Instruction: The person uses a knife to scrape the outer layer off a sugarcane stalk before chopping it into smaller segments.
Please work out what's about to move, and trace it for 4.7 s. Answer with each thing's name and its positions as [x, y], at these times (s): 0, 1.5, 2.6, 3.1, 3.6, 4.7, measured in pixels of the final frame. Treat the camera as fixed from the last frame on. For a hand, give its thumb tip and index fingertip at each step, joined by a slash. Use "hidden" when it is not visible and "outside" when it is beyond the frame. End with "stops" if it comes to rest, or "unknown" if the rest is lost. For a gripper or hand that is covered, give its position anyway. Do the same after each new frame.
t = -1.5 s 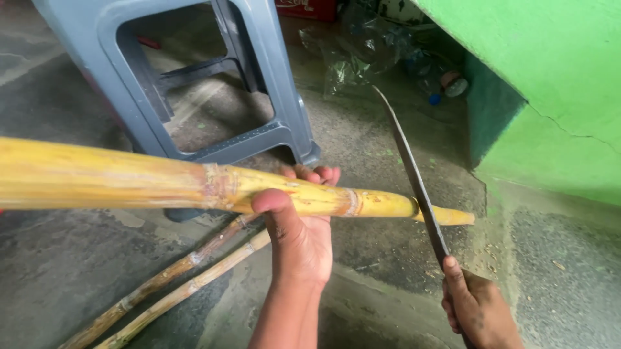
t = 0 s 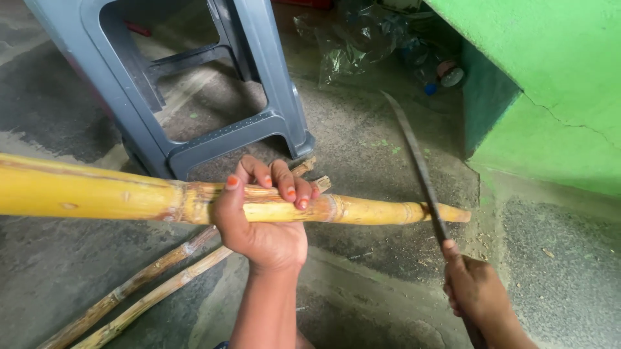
thick yellow sugarcane stalk: [247, 203] [249, 181] [298, 187] [298, 156] [325, 133] [303, 183]
long dark knife: [432, 206] [449, 198] [475, 187] [475, 188] [475, 188] [440, 213]
left hand: [229, 179]/[264, 187] [275, 176]/[292, 190] [290, 164]/[318, 167] [354, 160]/[322, 141] [340, 161]/[337, 136] [359, 168]/[338, 192]
right hand: [449, 244]/[451, 285] [469, 237]/[471, 272] [507, 263]/[509, 278] unknown

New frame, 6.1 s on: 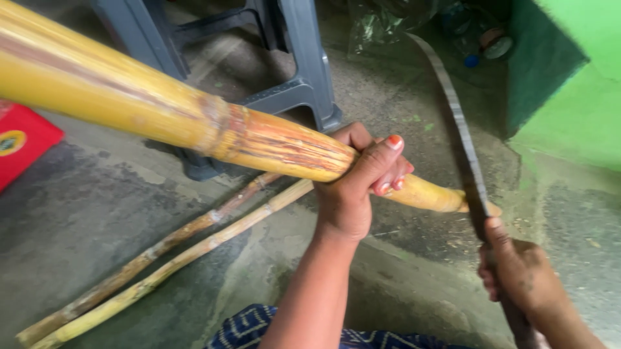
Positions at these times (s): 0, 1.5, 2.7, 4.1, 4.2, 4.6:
thick yellow sugarcane stalk: [286, 145] [304, 138] [301, 152] [303, 144] [308, 152] [291, 151]
long dark knife: [473, 184] [496, 193] [488, 180] [493, 219] [495, 222] [491, 215]
left hand: [393, 138]/[364, 168] [417, 156]/[382, 153] [413, 165]/[381, 193] [392, 129]/[384, 146] [400, 135]/[390, 157] [388, 138]/[379, 161]
right hand: [491, 219]/[488, 266] [513, 220]/[505, 263] [512, 216]/[506, 261] [503, 261]/[508, 270] [502, 251]/[502, 274] [498, 242]/[501, 277]

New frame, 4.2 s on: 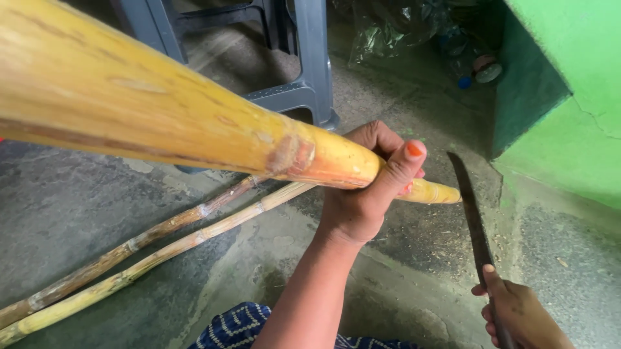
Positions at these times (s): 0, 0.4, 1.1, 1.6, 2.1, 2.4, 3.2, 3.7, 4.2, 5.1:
thick yellow sugarcane stalk: [315, 155] [299, 153] [301, 145] [298, 130] [329, 107] [313, 157] [284, 153] [286, 143] [323, 108] [269, 134]
long dark knife: [478, 242] [476, 235] [472, 218] [481, 231] [476, 219] [463, 202] [470, 212] [465, 204] [475, 224] [471, 202]
left hand: [416, 149]/[398, 170] [404, 150]/[388, 173] [408, 154]/[384, 176] [396, 146]/[362, 137] [390, 134]/[385, 99] [396, 133]/[389, 168] [383, 157]/[372, 184] [394, 171]/[376, 158] [324, 131]/[357, 102] [375, 142]/[343, 179]
right hand: [483, 271]/[480, 294] [481, 262]/[480, 297] [491, 246]/[480, 291] [496, 253]/[488, 295] [493, 252]/[481, 293] [486, 244]/[474, 285] [488, 240]/[483, 285] [481, 241]/[478, 286] [487, 252]/[489, 298] [482, 244]/[471, 287]

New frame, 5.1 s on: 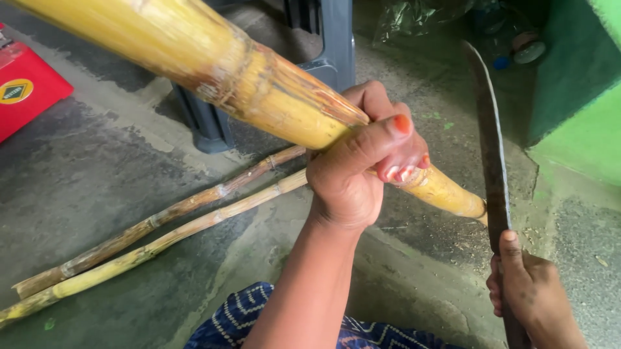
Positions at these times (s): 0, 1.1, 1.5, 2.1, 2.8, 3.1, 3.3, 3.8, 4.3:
thick yellow sugarcane stalk: [296, 105] [318, 119] [311, 97] [284, 121] [366, 77] [333, 166] [351, 178] [372, 190] [388, 185]
long dark knife: [497, 189] [508, 196] [505, 222] [471, 202] [510, 204] [478, 196] [475, 180] [479, 181] [517, 196]
left hand: [404, 112]/[368, 153] [435, 164]/[393, 170] [375, 109]/[368, 115] [305, 113]/[351, 135] [421, 75]/[339, 56] [367, 128]/[359, 143] [401, 150]/[393, 162] [436, 170]/[423, 180] [470, 196]/[433, 194]
right hand: [507, 232]/[493, 276] [518, 236]/[507, 278] [514, 243]/[507, 284] [488, 250]/[486, 297] [521, 237]/[516, 286] [495, 244]/[484, 290] [510, 243]/[493, 285] [515, 244]/[501, 295] [539, 234]/[528, 291]

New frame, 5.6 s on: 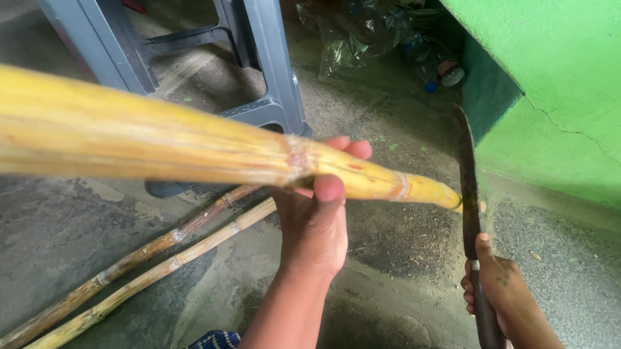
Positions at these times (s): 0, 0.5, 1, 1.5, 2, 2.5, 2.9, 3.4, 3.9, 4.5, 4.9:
thick yellow sugarcane stalk: [306, 163] [281, 201] [258, 201] [270, 199] [265, 199] [284, 179] [257, 163] [267, 204] [288, 209] [285, 181] [280, 162]
long dark knife: [471, 213] [458, 173] [451, 194] [474, 216] [461, 197] [478, 221] [449, 205] [460, 218] [476, 222] [487, 230] [462, 229]
left hand: [323, 187]/[336, 148] [305, 207]/[346, 219] [272, 203]/[314, 221] [281, 210]/[317, 222] [285, 209]/[318, 220] [303, 194]/[321, 165] [244, 143]/[290, 146] [241, 181]/[289, 220] [279, 219]/[306, 210] [237, 206]/[295, 165] [229, 158]/[295, 159]
right hand: [482, 234]/[469, 274] [481, 231]/[460, 267] [473, 239]/[472, 284] [484, 240]/[483, 288] [471, 231]/[471, 281] [468, 258]/[495, 257] [451, 259]/[461, 244] [477, 242]/[470, 294] [489, 240]/[488, 296] [496, 247]/[503, 297] [477, 262]/[497, 307]

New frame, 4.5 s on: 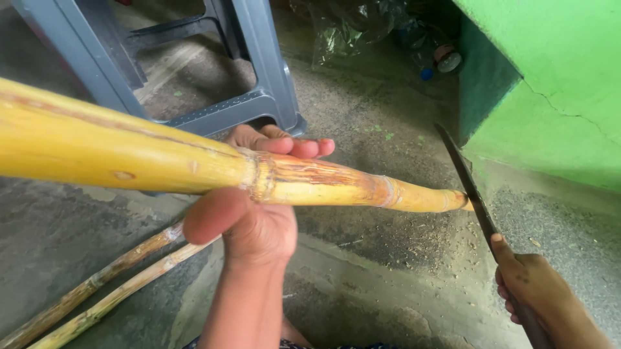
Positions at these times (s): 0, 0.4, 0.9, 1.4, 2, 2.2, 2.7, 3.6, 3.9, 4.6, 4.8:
thick yellow sugarcane stalk: [267, 177] [260, 158] [247, 189] [255, 203] [253, 203] [255, 204] [246, 204] [258, 147] [252, 196] [266, 201] [260, 204]
long dark knife: [484, 218] [459, 217] [477, 209] [453, 205] [447, 206] [479, 213] [446, 203] [477, 213] [462, 213] [488, 219] [472, 190]
left hand: [212, 206]/[279, 160] [202, 155]/[278, 154] [266, 177]/[283, 208] [273, 218]/[281, 220] [270, 218]/[282, 225] [273, 218]/[284, 226] [271, 219]/[279, 222] [188, 158]/[244, 114] [195, 147]/[241, 175] [278, 159]/[291, 193] [311, 180]/[312, 216]
right hand: [493, 235]/[501, 285] [474, 251]/[495, 295] [488, 231]/[499, 284] [482, 238]/[489, 286] [471, 241]/[478, 289] [487, 230]/[494, 283] [475, 236]/[478, 284] [488, 230]/[494, 280] [476, 236]/[482, 285] [499, 231]/[495, 272] [495, 227]/[491, 271]

